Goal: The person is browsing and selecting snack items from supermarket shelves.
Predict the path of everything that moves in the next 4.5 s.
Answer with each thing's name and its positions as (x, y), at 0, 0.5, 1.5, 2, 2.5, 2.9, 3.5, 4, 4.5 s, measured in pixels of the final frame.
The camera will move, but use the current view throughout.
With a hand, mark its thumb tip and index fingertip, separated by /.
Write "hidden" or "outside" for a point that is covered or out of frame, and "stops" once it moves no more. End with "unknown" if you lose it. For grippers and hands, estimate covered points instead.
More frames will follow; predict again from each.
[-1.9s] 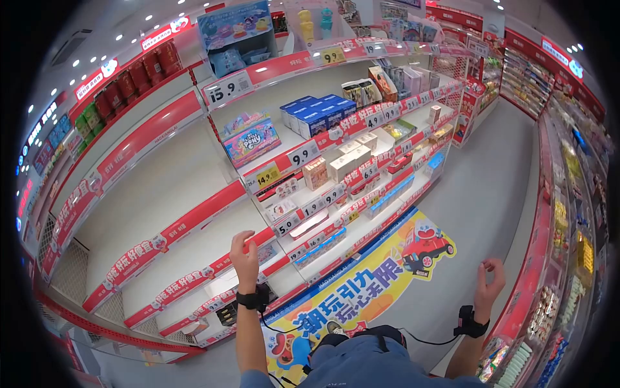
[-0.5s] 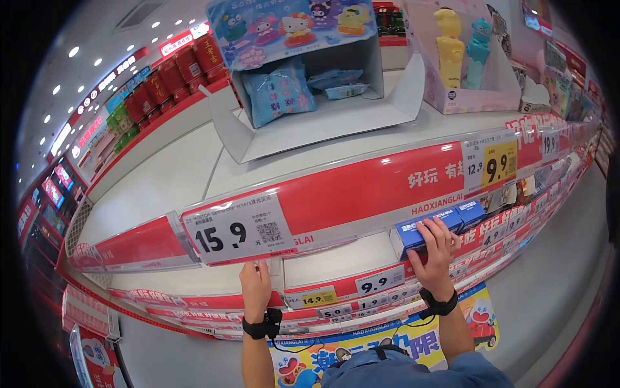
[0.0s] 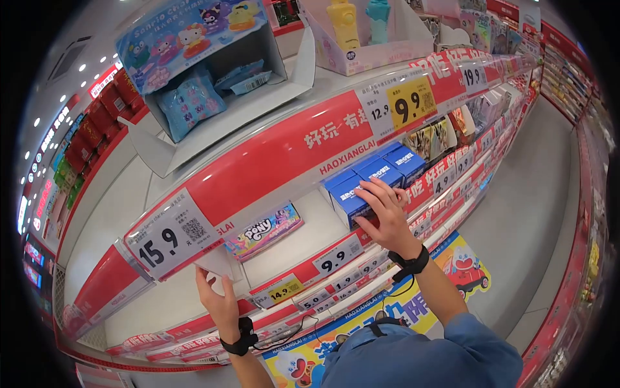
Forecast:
bunch of blue boxes: (373, 180) (364, 183) (374, 175) (376, 172) (372, 170) (368, 171) stops
left hand: (223, 277)/(207, 264) (230, 293)/(219, 282) (368, 217)/(354, 189) (367, 210)/(355, 184) (364, 209)/(351, 183) (359, 211)/(345, 182) (351, 210)/(342, 180) (349, 207)/(341, 179) (349, 205)/(341, 176)
right hand: (358, 220)/(360, 192) (360, 219)/(392, 176) (418, 180)/(424, 161) (419, 175)/(423, 162) (415, 175)/(420, 163) (413, 174)/(417, 164) (409, 173)/(416, 166) (408, 174)/(415, 165) (405, 170)/(413, 164)

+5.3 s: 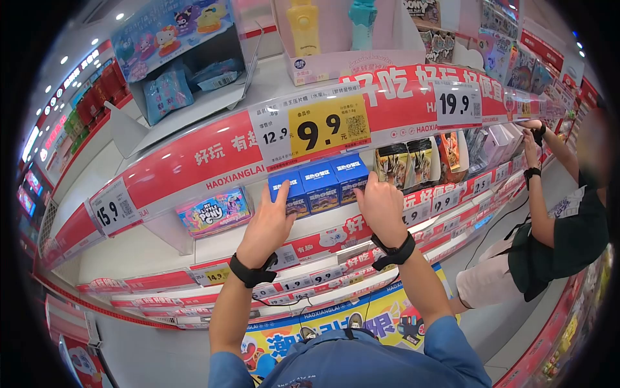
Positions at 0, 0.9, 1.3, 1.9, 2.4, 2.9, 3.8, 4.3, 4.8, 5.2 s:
left hand: (294, 216)/(285, 182) (288, 227)/(275, 183) (293, 228)/(279, 195) (291, 230)/(277, 198) (289, 230)/(278, 196) (292, 230)/(263, 195) (266, 246)/(266, 248) stops
right hand: (356, 192)/(371, 187) (341, 171)/(348, 161) (338, 146)/(336, 143) (318, 140)/(316, 132) (307, 145)/(305, 138) (368, 212)/(373, 202) (396, 210)/(400, 197) (413, 190)/(413, 183) (412, 183)/(410, 185) (411, 186)/(404, 179)

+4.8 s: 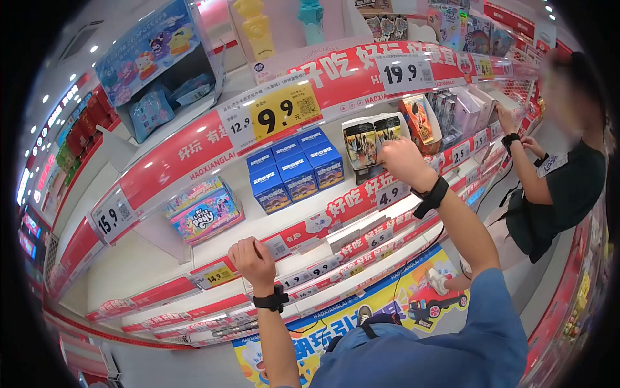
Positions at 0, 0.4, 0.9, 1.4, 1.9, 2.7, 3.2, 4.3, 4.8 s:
black and gold card pack display box: (377, 144) (373, 142) (367, 133) stops
left hand: (257, 241)/(256, 242) (258, 243)/(257, 244) (257, 243)/(256, 244) (258, 243)/(256, 244) (258, 241)/(256, 242) (284, 273)/(240, 258) (342, 264)/(312, 230) (403, 346)/(391, 382) (374, 287)/(366, 258)
right hand: (387, 160)/(385, 162) (387, 164)/(380, 159) (377, 151)/(368, 145) (383, 154)/(376, 142) (384, 183)/(388, 172) stops

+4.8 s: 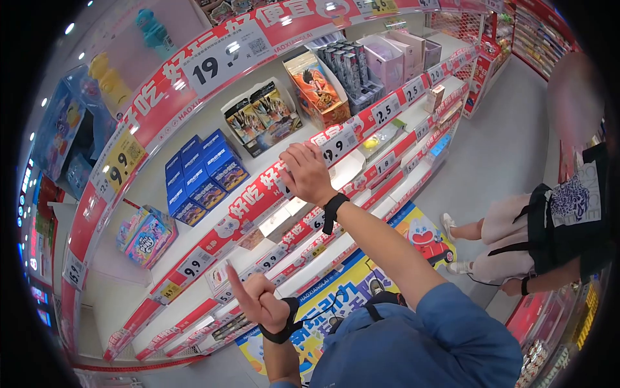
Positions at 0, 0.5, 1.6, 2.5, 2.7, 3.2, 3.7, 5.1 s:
left hand: (260, 293)/(223, 272) (312, 320)/(311, 322) (296, 289)/(298, 289) (257, 283)/(224, 259) (250, 294)/(226, 277) (294, 254)/(304, 253) (286, 256)/(295, 254) (323, 326)/(323, 327)

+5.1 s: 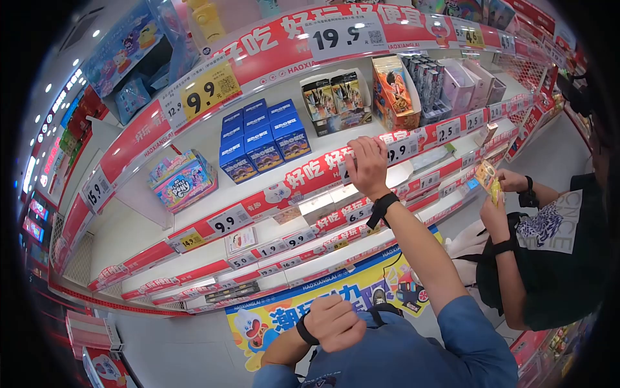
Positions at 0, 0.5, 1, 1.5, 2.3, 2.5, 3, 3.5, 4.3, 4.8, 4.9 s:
left hand: (355, 311)/(356, 310) (290, 251)/(276, 217) (255, 226)/(239, 199) (248, 225)/(240, 196) (247, 218)/(240, 194) (246, 221)/(240, 197) (246, 220)/(239, 198) (221, 241)/(202, 214) (219, 281)/(204, 261) (212, 299)/(214, 288) (214, 298)/(217, 288)

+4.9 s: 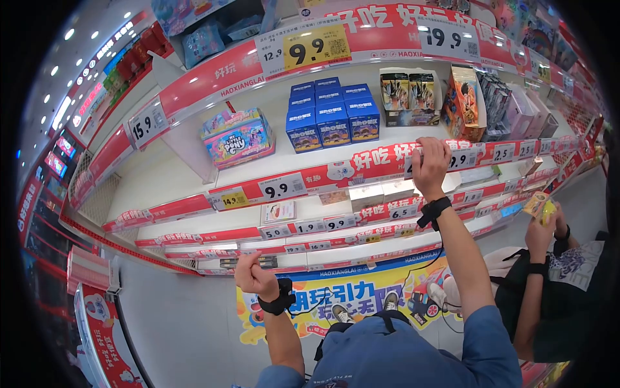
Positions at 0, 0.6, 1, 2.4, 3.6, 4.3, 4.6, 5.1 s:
flat white and red box: (278, 211) (278, 211) (278, 211) (278, 211) hidden (269, 220) (274, 220) (274, 222)
left hand: (250, 263)/(257, 253) (307, 257)/(311, 260) (323, 250)/(324, 254) (338, 251)/(343, 252) (271, 215)/(270, 211) (267, 217)/(267, 216) (272, 219)/(271, 212) (271, 223)/(271, 212)
right hand: (416, 150)/(420, 141) (417, 151)/(421, 141) (417, 151)/(421, 140) (416, 151)/(421, 140) (296, 212)/(301, 206) (284, 217)/(289, 207) (290, 217)/(293, 207) (291, 216)/(292, 213)

